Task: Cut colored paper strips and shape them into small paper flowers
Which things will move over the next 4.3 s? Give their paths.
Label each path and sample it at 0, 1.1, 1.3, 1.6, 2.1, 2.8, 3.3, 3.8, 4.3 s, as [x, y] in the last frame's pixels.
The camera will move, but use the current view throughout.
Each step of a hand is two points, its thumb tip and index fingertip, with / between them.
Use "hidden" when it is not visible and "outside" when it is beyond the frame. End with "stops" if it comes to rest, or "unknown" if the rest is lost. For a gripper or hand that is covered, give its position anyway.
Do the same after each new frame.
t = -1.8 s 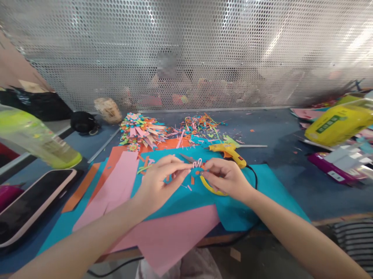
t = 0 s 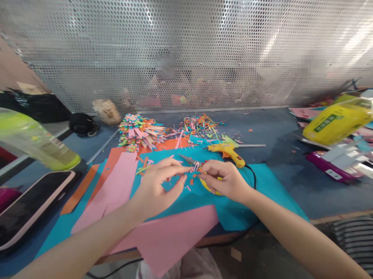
left hand: [183, 176]/[193, 171] [184, 178]/[193, 172] [183, 175]/[194, 173] [183, 174]/[195, 173] [184, 175]/[193, 171] [185, 178]/[193, 171] [188, 177]/[194, 172] [183, 180]/[196, 175] [187, 168]/[178, 157]
right hand: [199, 176]/[201, 179] [200, 176]/[203, 179] [200, 175]/[201, 178] [202, 173]/[200, 176] [203, 170]/[206, 173] [202, 172]/[205, 174] [204, 170]/[206, 173] [202, 170]/[205, 174] [199, 175]/[204, 179]

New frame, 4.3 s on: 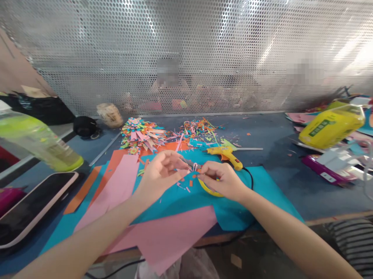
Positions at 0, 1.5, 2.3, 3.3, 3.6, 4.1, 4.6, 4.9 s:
small pink looped paper flower: [195, 167] [190, 174] [199, 158] [196, 169] stops
left hand: [187, 169]/[179, 159] [186, 169]/[179, 161] [157, 143]/[154, 138] [187, 172]/[190, 171] [182, 165]/[181, 165] [184, 169]/[183, 166] [193, 182]/[187, 164] [191, 178]/[187, 165]
right hand: [198, 176]/[203, 180] [198, 182]/[200, 185] [204, 165]/[204, 167] [203, 167]/[193, 164] [210, 168]/[198, 170] [214, 170]/[193, 159] [210, 170]/[195, 157] [206, 164]/[197, 153]

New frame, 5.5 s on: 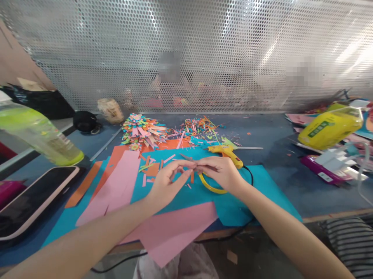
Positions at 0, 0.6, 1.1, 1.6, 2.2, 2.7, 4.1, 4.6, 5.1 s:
left hand: [190, 171]/[195, 166] [194, 175]/[199, 163] [194, 177]/[200, 164] [196, 175]/[201, 170] [192, 172]/[191, 166] [192, 172]/[191, 167] [183, 159]/[192, 147] [193, 172]/[203, 152] [202, 175]/[214, 148]
right hand: [199, 167]/[191, 165] [208, 158]/[200, 155] [203, 168]/[196, 164] [203, 169]/[202, 171] [195, 175]/[190, 176] [195, 176]/[192, 179] [214, 157]/[211, 157] [213, 160]/[213, 163] [219, 177]/[218, 174]

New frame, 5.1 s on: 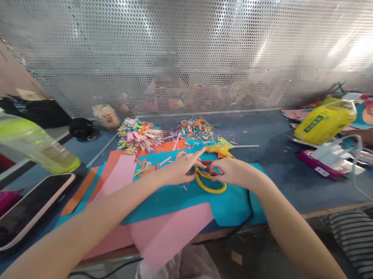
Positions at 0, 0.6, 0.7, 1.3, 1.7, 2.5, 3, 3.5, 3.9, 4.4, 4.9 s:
small pink looped paper flower: [199, 164] [203, 159] [198, 156] [184, 157] [182, 160] hidden hidden [191, 176] stops
left hand: [197, 175]/[207, 148] [199, 166]/[199, 145] [196, 163]/[193, 145] [184, 165]/[178, 151] [182, 168]/[178, 154] [193, 173]/[189, 155] [191, 175]/[194, 158] [174, 153]/[170, 139] [196, 177]/[206, 170] [194, 174]/[196, 164] [187, 171]/[192, 160]
right hand: [214, 177]/[213, 174] [213, 164]/[214, 165] [210, 170]/[211, 171] [204, 168]/[192, 167] [203, 168]/[205, 166] [203, 162]/[200, 158] [195, 172]/[192, 145] [201, 159]/[203, 152] [193, 177]/[192, 156] [192, 185]/[190, 155] [207, 179]/[196, 143]

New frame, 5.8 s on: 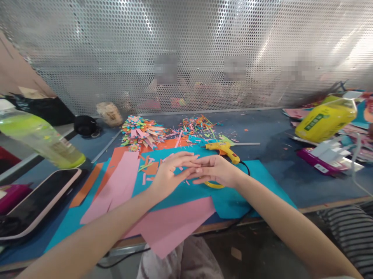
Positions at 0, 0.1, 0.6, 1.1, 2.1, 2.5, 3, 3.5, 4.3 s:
small pink looped paper flower: [194, 171] [194, 171] [194, 171] [194, 171] [194, 171] [194, 171] [192, 160] stops
left hand: [193, 168]/[198, 164] [192, 167]/[199, 160] [193, 169]/[195, 162] [187, 164]/[189, 147] [191, 168]/[187, 144] [194, 174]/[195, 154] [192, 167]/[188, 160] [187, 163]/[182, 146] [183, 159]/[180, 147]
right hand: [196, 172]/[189, 165] [197, 168]/[191, 164] [196, 168]/[192, 159] [203, 174]/[188, 153] [207, 155]/[206, 151] [254, 221]/[229, 210] [196, 171]/[196, 170] [190, 168]/[195, 173] [192, 169]/[198, 173]

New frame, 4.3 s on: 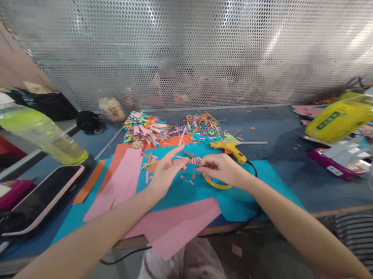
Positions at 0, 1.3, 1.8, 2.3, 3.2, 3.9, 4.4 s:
small pink looped paper flower: [196, 160] [204, 148] [206, 146] [205, 147] [193, 160] [193, 171] [194, 172]
left hand: [188, 159]/[184, 145] [223, 221]/[233, 206] [248, 252]/[280, 249] outside [187, 169]/[184, 157] [188, 175]/[183, 152] [190, 175]/[185, 151]
right hand: [198, 169]/[204, 174] [206, 157]/[213, 163] [208, 154]/[215, 159] [207, 155]/[210, 159] [199, 169]/[201, 174] [194, 174]/[199, 186] [194, 179]/[201, 192]

